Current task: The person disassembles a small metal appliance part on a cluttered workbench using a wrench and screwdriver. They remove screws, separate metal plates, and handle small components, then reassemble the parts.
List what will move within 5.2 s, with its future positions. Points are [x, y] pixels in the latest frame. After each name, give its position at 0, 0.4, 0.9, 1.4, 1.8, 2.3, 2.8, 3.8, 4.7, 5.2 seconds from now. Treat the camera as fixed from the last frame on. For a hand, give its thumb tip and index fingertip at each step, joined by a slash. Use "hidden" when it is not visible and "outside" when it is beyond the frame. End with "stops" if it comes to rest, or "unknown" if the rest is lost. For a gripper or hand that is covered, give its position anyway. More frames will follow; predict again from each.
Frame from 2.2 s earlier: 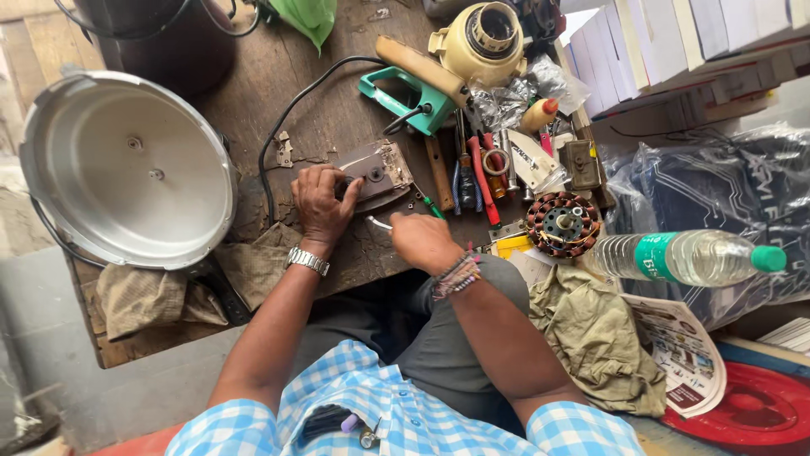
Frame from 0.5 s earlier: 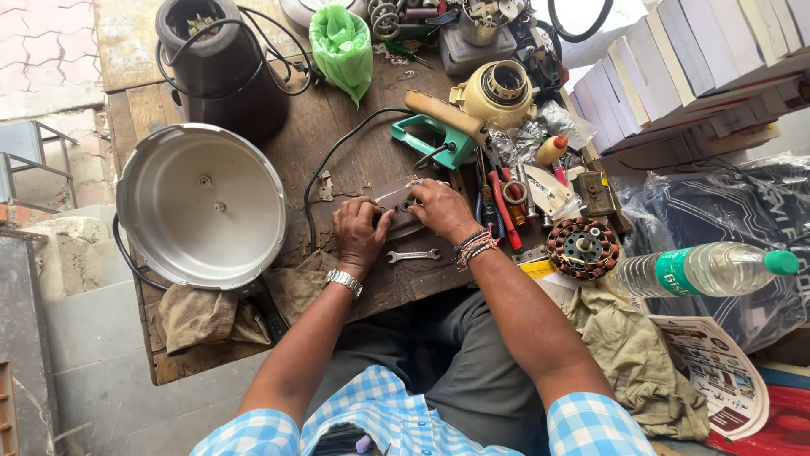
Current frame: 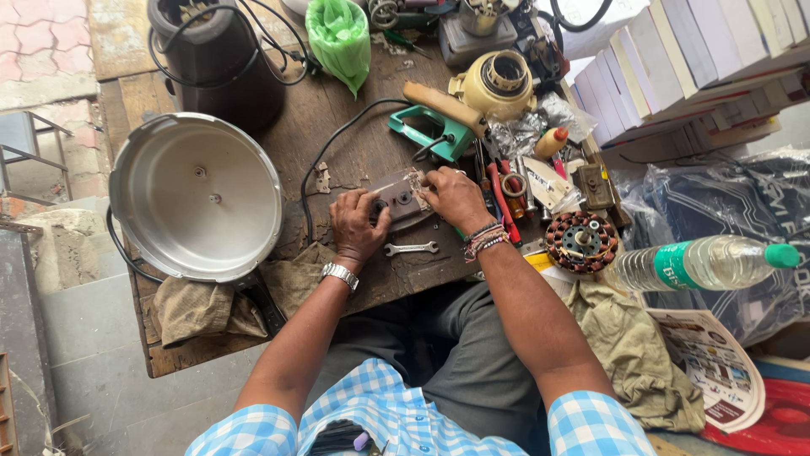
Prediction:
right hand: [424, 195]/[427, 184] [425, 186]/[432, 179] [409, 192]/[414, 182] [406, 196]/[407, 196] [403, 200]/[403, 197] [403, 199]/[397, 197] [399, 203]/[404, 194] [401, 195]/[396, 193] stops

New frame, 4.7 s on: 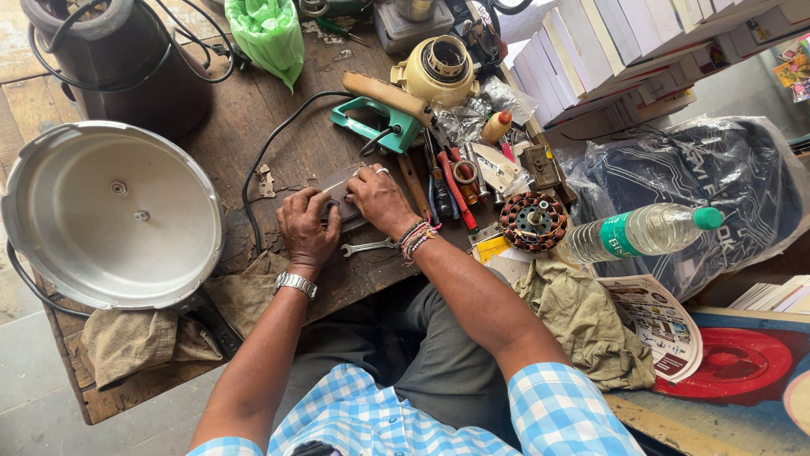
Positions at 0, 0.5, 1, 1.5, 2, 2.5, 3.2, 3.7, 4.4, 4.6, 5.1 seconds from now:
brown two-hole metal pressure plate: [342, 203] [344, 201] [344, 202] [342, 204] [342, 202] [342, 202] [347, 199] [341, 200] [325, 168] [295, 149] [311, 164]
left hand: [336, 208]/[326, 199] [336, 207]/[328, 204] [337, 205]/[328, 203] [338, 203]/[324, 205] [337, 202]/[324, 201] [334, 201]/[320, 199] [347, 225]/[321, 196] [345, 235]/[309, 187] [333, 221]/[300, 194] [330, 220]/[305, 202] [335, 222]/[308, 195]
right hand: [352, 197]/[355, 191] [355, 192]/[354, 194] [354, 195]/[350, 192] [353, 198]/[357, 190] [351, 194]/[354, 188] [356, 189]/[350, 188] [371, 191]/[374, 185] [342, 192]/[346, 186] [332, 159]/[337, 156] [301, 143]/[308, 140] [394, 180]/[391, 173]

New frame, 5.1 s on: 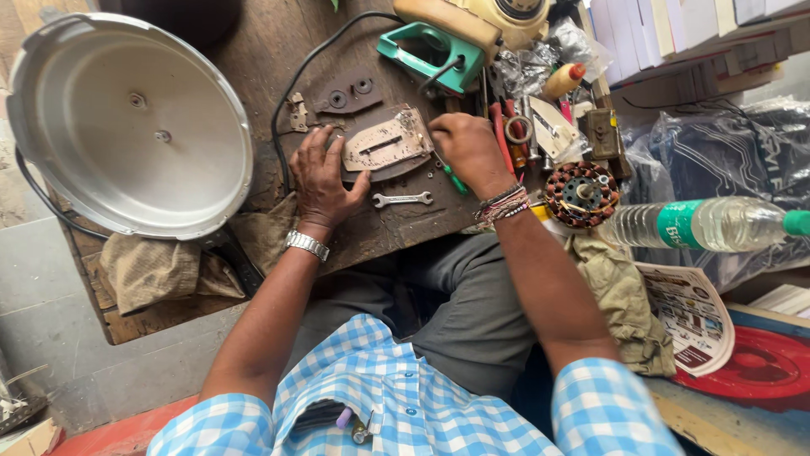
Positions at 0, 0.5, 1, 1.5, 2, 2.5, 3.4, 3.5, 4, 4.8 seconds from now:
slotted mica heating element: [382, 143] [385, 149] [385, 147] [382, 145] [354, 115] [291, 36] [371, 158] [369, 158] [373, 125] [373, 132]
left hand: [365, 172]/[339, 138] [362, 174]/[341, 147] [363, 175]/[342, 147] [361, 175]/[338, 143] [354, 167]/[319, 133] [357, 171]/[327, 134] [342, 166]/[336, 155] [340, 163]/[334, 157] [341, 167]/[294, 138] [357, 170]/[302, 136]
right hand: [435, 132]/[433, 124] [417, 146]/[426, 137] [414, 135]/[423, 131] [410, 136]/[413, 117] [396, 118]/[398, 108] [324, 58]/[321, 54] [410, 162]/[401, 138] [404, 157]/[397, 136] [414, 120]/[414, 120] [412, 123]/[413, 121]

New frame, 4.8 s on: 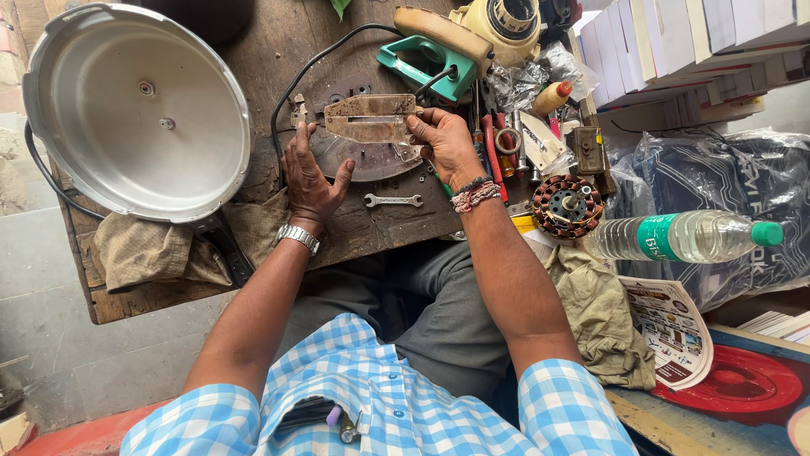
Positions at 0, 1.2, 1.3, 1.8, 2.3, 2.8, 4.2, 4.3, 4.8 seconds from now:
slotted mica heating element: [371, 118] [418, 192] stops
left hand: [353, 161]/[303, 122] [335, 156]/[308, 121] [338, 156]/[316, 125] [347, 159]/[330, 134] [352, 163]/[331, 133] [349, 162]/[329, 133] [345, 145]/[335, 146] [341, 144]/[333, 150] [344, 143]/[330, 128]
right hand: [409, 119]/[410, 117] [441, 175]/[446, 172] [446, 165]/[457, 160] [404, 148]/[427, 137] [400, 142]/[415, 135] [435, 133]/[445, 126] [418, 135]/[422, 133] [418, 139]/[421, 137] [464, 147]/[452, 133]

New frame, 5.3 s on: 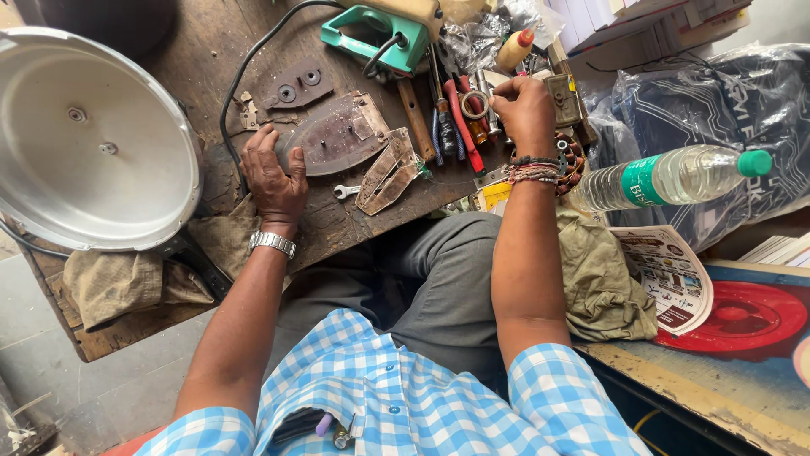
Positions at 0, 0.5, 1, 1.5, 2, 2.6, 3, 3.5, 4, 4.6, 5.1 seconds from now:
blue-handled long-nose pliers: [443, 124] [443, 124] [443, 124] [443, 124] [443, 124] [443, 124] [443, 124] [443, 124] [443, 124] [435, 110] [438, 101]
small tape ring: [475, 105] [475, 105] [475, 105] [475, 105] [475, 105] [475, 105] [475, 105] [478, 98] [476, 93] [493, 79] [493, 79]
right hand: [492, 99]/[499, 93] [486, 109]/[493, 103] [485, 115]/[492, 107] [486, 117]/[492, 109] [484, 121]/[487, 116] [484, 126]/[488, 125] [449, 136]/[458, 132] [437, 118]/[454, 90] [465, 126]/[491, 104] [441, 131]/[445, 122] [443, 135]/[452, 126]

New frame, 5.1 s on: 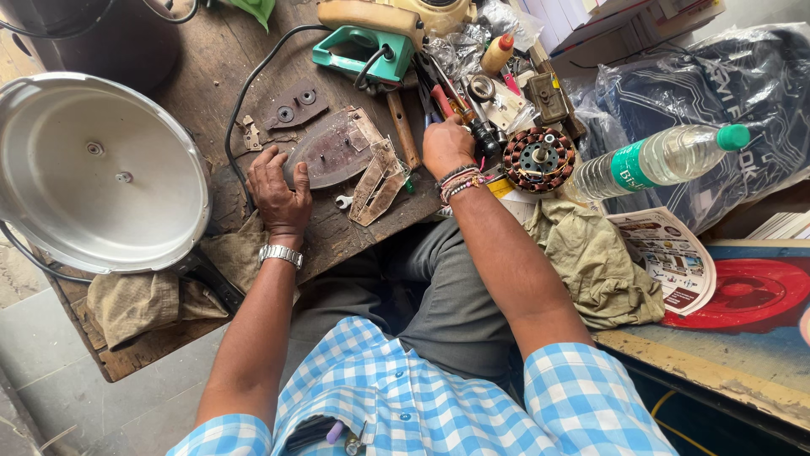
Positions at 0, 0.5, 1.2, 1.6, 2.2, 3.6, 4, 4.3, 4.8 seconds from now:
blue-handled long-nose pliers: [429, 114] [433, 115] [475, 75] [473, 69] outside outside outside [455, 87] [423, 105]
left hand: [302, 165]/[285, 157] [303, 164]/[289, 160] [307, 162]/[293, 158] [306, 163]/[291, 156] [305, 162]/[290, 155] [303, 157]/[288, 149] [304, 158]/[288, 149] [303, 159]/[287, 150] [333, 186]/[295, 151]
right hand: [437, 146]/[445, 136] [426, 137]/[436, 143] [493, 81]/[477, 106] [479, 90]/[464, 91] outside outside outside [466, 115]/[471, 102] [408, 159]/[416, 143]

